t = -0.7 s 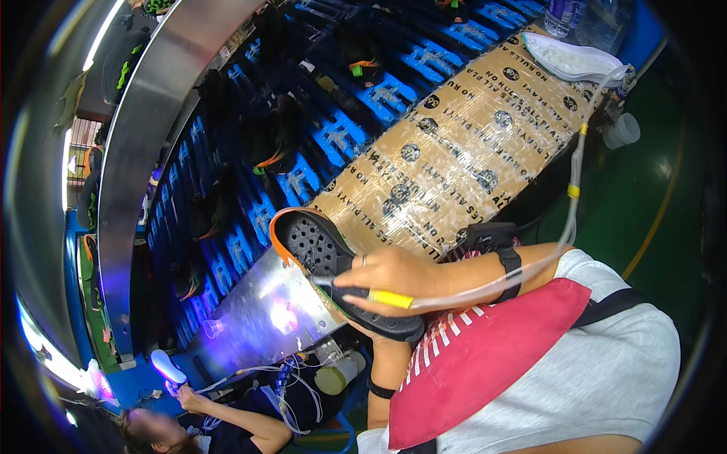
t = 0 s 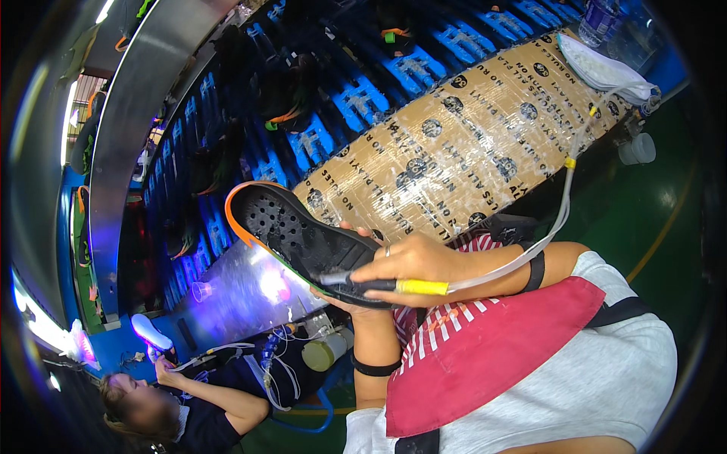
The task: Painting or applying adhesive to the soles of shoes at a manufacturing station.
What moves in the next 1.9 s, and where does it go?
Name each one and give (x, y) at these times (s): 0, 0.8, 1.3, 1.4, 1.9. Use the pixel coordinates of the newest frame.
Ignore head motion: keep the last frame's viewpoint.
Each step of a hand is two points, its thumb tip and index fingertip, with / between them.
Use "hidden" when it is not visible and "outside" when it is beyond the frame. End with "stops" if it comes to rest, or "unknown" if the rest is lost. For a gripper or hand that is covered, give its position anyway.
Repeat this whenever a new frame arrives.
black shoe sole with orange and green trim: (309, 247) (275, 262) (270, 255) (277, 249) (351, 232)
glue brush with yellow tape and feed tube: (384, 284) (392, 308) (406, 309) (403, 305) (419, 318)
left hand: (312, 288)/(329, 228) (279, 308)/(301, 235) (266, 308)/(293, 239) (264, 306)/(299, 235) (301, 263)/(336, 230)
right hand: (372, 299)/(357, 284) (389, 325)/(369, 310) (401, 328)/(376, 320) (400, 322)/(377, 313) (420, 316)/(396, 323)

